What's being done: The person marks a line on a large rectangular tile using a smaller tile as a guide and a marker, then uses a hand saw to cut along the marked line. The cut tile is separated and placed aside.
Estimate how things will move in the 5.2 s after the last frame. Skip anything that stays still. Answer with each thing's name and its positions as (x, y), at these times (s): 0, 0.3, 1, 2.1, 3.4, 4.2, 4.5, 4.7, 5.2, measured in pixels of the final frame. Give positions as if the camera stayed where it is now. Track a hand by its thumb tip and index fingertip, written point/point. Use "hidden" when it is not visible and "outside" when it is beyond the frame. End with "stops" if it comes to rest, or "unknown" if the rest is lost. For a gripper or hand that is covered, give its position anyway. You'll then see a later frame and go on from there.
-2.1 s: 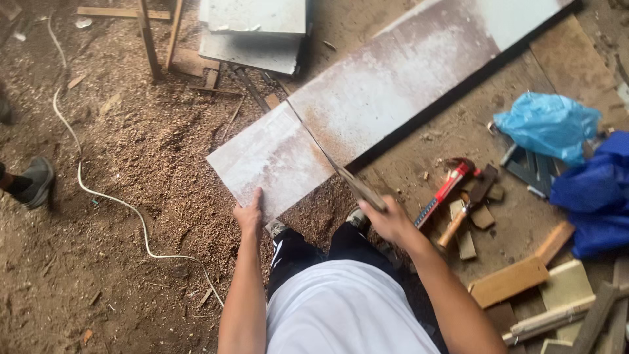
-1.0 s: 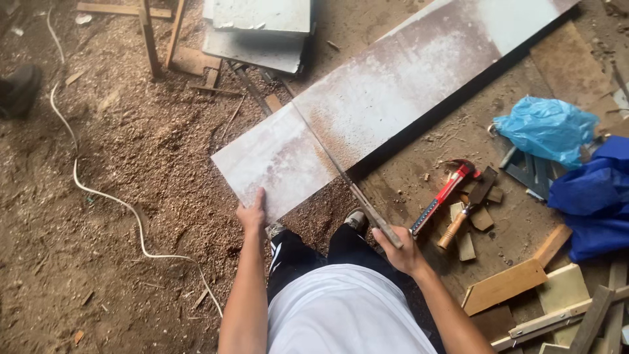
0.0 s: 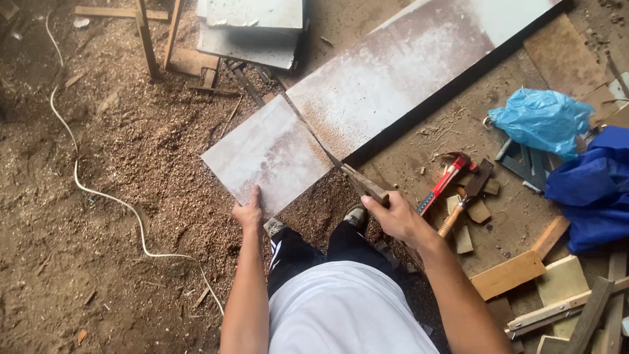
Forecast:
small square white and mauve tile: (267, 155) (266, 164) (244, 165) (276, 129) (371, 23) (355, 7) stops
hand saw: (344, 167) (330, 167) (341, 182) (457, 192) (459, 136) stops
left hand: (259, 186)/(247, 193) (260, 194)/(249, 195) (236, 198)/(235, 201) (246, 155)/(246, 155) (330, 47)/(323, 57) (280, 49)/(283, 57) (278, 50)/(282, 57) (283, 50)/(286, 56) (286, 59)/(289, 66)
right hand: (367, 201)/(370, 213) (346, 189)/(349, 198) (346, 201)/(355, 209) (464, 260)/(462, 277) (369, 134)/(399, 127) (342, 114)/(370, 99) (291, 107)/(311, 87) (282, 110)/(291, 88) (260, 128)/(267, 97)

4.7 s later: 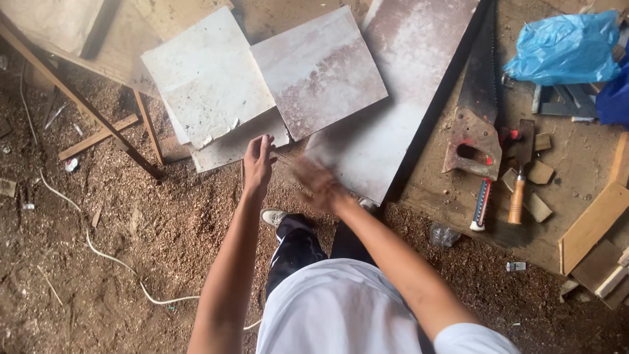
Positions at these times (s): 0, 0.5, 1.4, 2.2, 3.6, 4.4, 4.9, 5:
small square white and mauve tile: (319, 73) (319, 73) (319, 73) (345, 117) (365, 153) (358, 148) stops
left hand: (265, 139)/(268, 137) (272, 145)/(276, 143) (292, 146)/(292, 142) (354, 180)/(353, 189) (305, 179)/(310, 151) (301, 177)/(299, 167) stops
right hand: (297, 191)/(291, 164) (286, 217)/(276, 189) (340, 220)/(339, 195) (369, 155)/(365, 167) (376, 197)/(387, 197) (363, 207)/(389, 193) stops

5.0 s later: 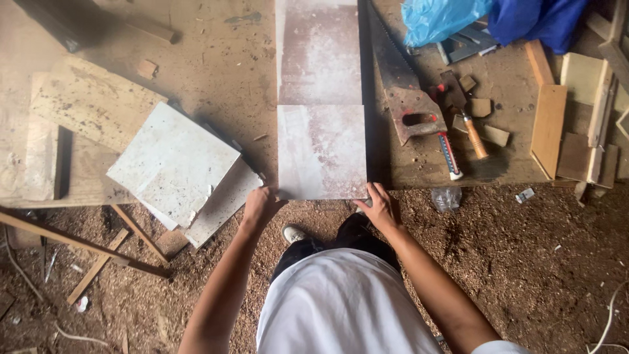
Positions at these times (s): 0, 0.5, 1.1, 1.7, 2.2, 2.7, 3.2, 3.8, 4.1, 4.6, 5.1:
small square white and mauve tile: (321, 151) (319, 150) (322, 158) (325, 167) (325, 166) (327, 163) (327, 162) (326, 165) (325, 165) (326, 164) (327, 160)
long white and mauve tile board: (318, 53) (317, 51) (318, 55) (320, 67) stops
left hand: (284, 199)/(282, 192) (282, 198)/(278, 194) (284, 206)/(278, 204) (287, 214)/(283, 215) (293, 217)/(283, 202) (286, 139)/(275, 137) (290, 129)/(284, 129) stops
right hand: (353, 199)/(369, 180) (357, 200)/(368, 197) (361, 205)/(369, 205) (364, 217)/(376, 215) (370, 199)/(379, 189) (371, 145)/(376, 138) (364, 133)/(368, 130) (365, 136)/(371, 136) (364, 136)/(370, 136) (364, 133)/(369, 132) (305, 146)/(307, 120)

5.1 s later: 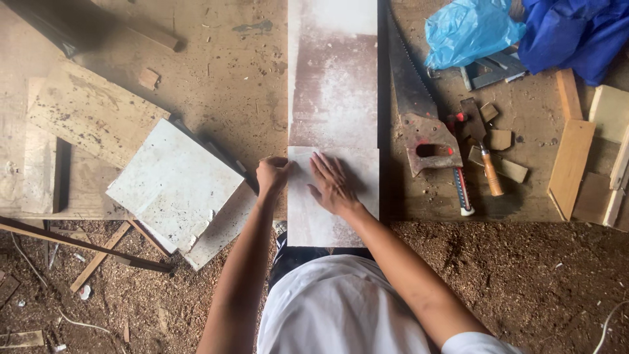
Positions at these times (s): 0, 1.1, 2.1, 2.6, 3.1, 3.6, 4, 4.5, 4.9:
hand saw: (417, 108) (417, 108) (420, 110) (496, 115) (500, 108) stops
red claw hammer: (458, 171) (458, 171) (458, 171) (458, 171) (458, 171) (458, 171) (452, 161) (410, 171) (422, 171)
wide chisel with wooden handle: (483, 148) (483, 148) (483, 148) (483, 148) (483, 148) (466, 155) (462, 152) (426, 156) (438, 154)
left hand: (291, 163)/(286, 161) (289, 161)/(276, 150) (441, 180)/(437, 158) (424, 170)/(419, 161) (426, 179)/(420, 171) (430, 185)/(421, 176) (436, 184)/(427, 175) (429, 182)/(418, 171) (434, 185)/(425, 176)
right hand: (311, 183)/(314, 155) (338, 172)/(360, 146) (449, 161)/(451, 165) (522, 169)/(512, 168) (505, 173)/(507, 171) (447, 185)/(452, 189) (436, 176)/(463, 170) (413, 191)/(424, 183) (430, 187)/(438, 188)

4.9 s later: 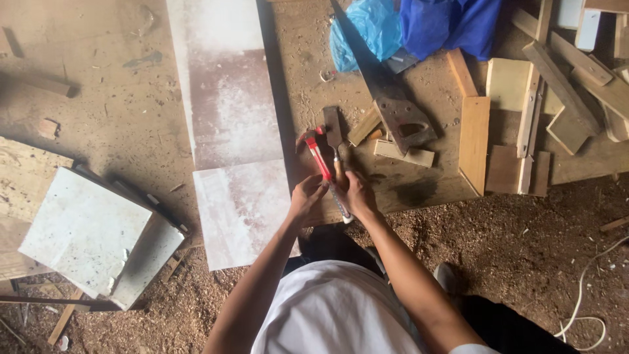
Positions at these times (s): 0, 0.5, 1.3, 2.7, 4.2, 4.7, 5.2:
black marker with white end: (170, 218) (158, 220) (142, 222) (244, 168) (201, 154) (199, 155) (219, 152)
left hand: (327, 187)/(324, 178) (230, 196)/(231, 188) (149, 231)/(150, 226) (236, 188)/(233, 196) (225, 190)/(219, 184) stops
right hand: (333, 187)/(344, 186) (245, 196)/(243, 187) (165, 218)/(172, 209) (256, 156)/(258, 166) (209, 151)/(214, 154) (206, 152)/(212, 154) (225, 150)/(231, 151)

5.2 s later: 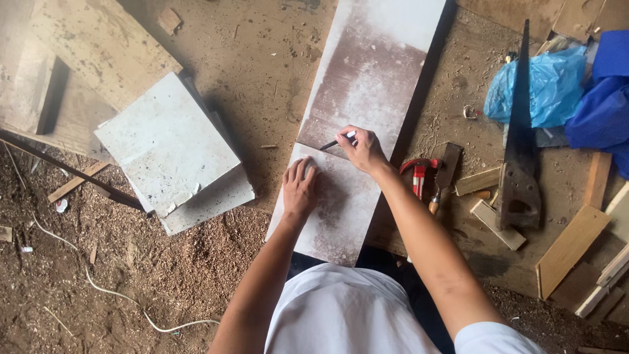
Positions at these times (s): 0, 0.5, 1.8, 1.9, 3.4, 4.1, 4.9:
small square white and mauve tile: (323, 204) (323, 204) (323, 204) (323, 204) (323, 204) (306, 209) (218, 117)
black marker with white end: (337, 142) (381, 159) (413, 160) (413, 162) (401, 179) (357, 192) (365, 191)
left hand: (316, 175)/(315, 167) (318, 173)/(314, 167) (337, 181)/(336, 175) (341, 185)/(340, 177) (329, 176)/(313, 158) (270, 185)/(265, 182) (199, 156)/(193, 159)
right hand: (338, 137)/(339, 138) (382, 157)/(383, 157) (429, 151)/(419, 157) (431, 154)/(419, 160) (394, 174)/(394, 185) (347, 194)/(360, 196) (358, 190)/(354, 195)

